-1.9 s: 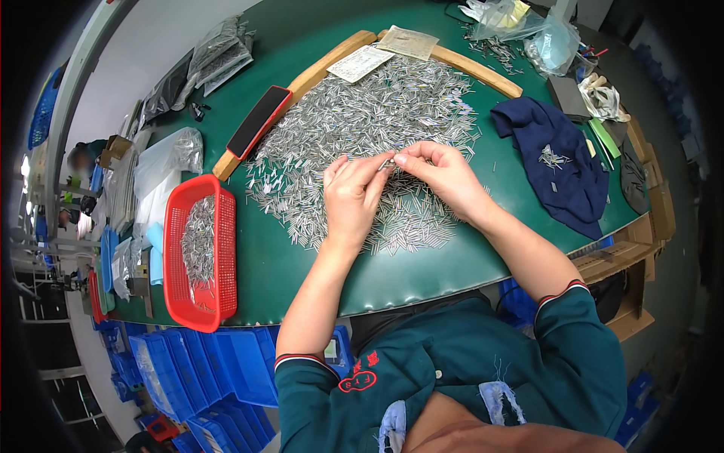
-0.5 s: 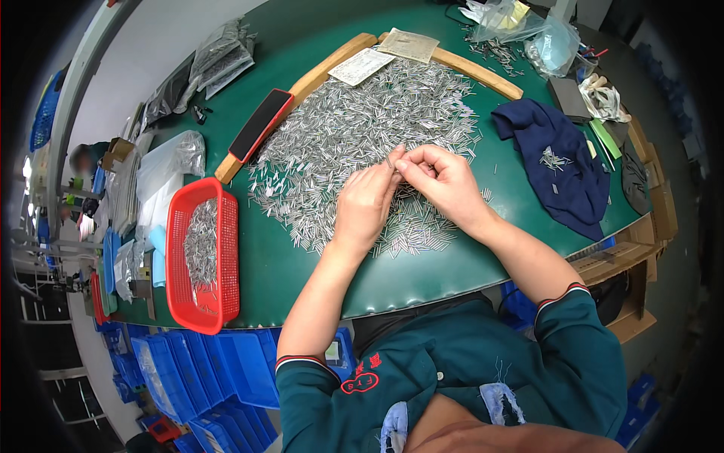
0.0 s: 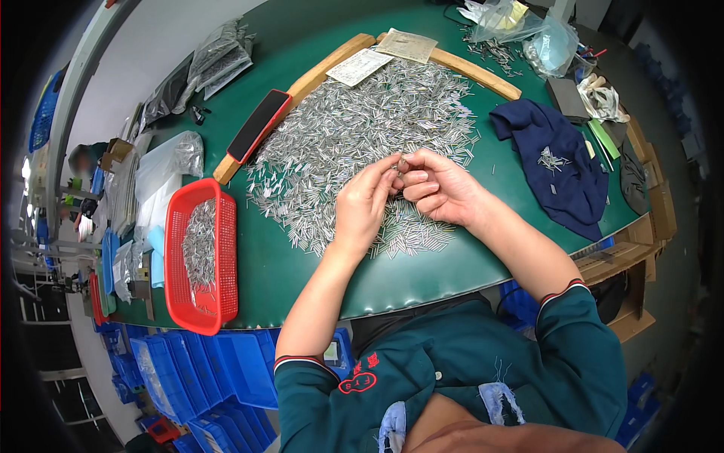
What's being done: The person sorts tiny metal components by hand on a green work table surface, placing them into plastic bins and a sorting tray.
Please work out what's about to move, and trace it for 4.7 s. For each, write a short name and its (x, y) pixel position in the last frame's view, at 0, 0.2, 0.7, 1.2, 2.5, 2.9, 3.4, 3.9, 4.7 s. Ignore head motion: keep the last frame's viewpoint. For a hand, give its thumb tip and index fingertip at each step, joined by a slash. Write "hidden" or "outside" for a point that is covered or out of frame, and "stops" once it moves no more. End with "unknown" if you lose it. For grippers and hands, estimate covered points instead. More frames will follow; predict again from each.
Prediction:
left hand: (390, 173)/(395, 154) (386, 172)/(390, 155) (386, 172)/(369, 135) (395, 180)/(382, 136) (382, 170)/(381, 162) (389, 176)/(392, 155) (384, 174)/(385, 153) (386, 173)/(389, 151) (397, 182)/(396, 152)
right hand: (407, 156)/(405, 171) (412, 154)/(409, 163) (414, 150)/(402, 158) (396, 169)/(396, 176) (401, 163)/(394, 171) (395, 164)/(391, 169) (398, 164)/(390, 166) (399, 167)/(389, 165) (397, 162)/(395, 171)

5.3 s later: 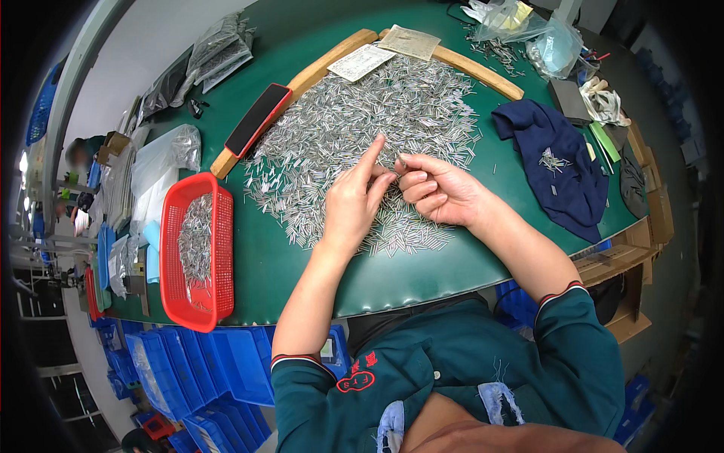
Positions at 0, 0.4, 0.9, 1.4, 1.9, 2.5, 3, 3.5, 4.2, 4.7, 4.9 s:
small bunch of metal pins: (400, 161) (415, 172) hidden hidden hidden hidden hidden hidden hidden hidden hidden
small bunch of metal pins: hidden hidden hidden hidden (392, 163) (390, 165) (388, 164) (389, 165) (397, 172) (398, 170) (403, 172)
left hand: (393, 179)/(382, 139) (389, 176)/(372, 133) (401, 189)/(386, 138) (388, 188)/(376, 161) (381, 171)/(382, 162) (389, 172)/(391, 157) (387, 171)/(390, 150) (388, 173)/(391, 150) (402, 182)/(394, 162) (395, 178)/(392, 164) (397, 178)/(400, 162)
right hand: (407, 155)/(403, 165) (413, 148)/(404, 161) (398, 158)/(398, 173) (419, 136)/(419, 149) (404, 153)/(403, 165) (395, 160)/(392, 169) (403, 154)/(390, 167) (402, 156)/(391, 166) (401, 160)/(401, 175) stops

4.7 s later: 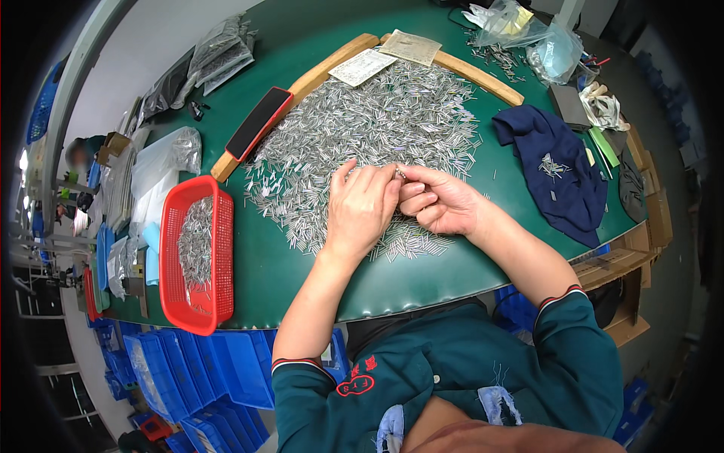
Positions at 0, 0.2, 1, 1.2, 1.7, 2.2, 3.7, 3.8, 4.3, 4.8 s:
small bunch of metal pins: hidden hidden hidden (386, 168) (387, 170) (385, 168) (394, 173) (396, 173) stops
left hand: (396, 183)/(393, 169) (398, 184)/(401, 167) (397, 185)/(394, 172) (382, 175)/(382, 168) (389, 176)/(391, 162) (385, 174)/(389, 155) (394, 181)/(399, 158) stops
right hand: (403, 167)/(401, 175) (406, 165)/(402, 175) (435, 128)/(418, 136) (415, 147)/(405, 156) (395, 166)/(393, 172) (398, 167)/(390, 168) (394, 175)/(396, 172) (398, 165)/(397, 172) (404, 161)/(403, 176) (405, 160)/(402, 175)

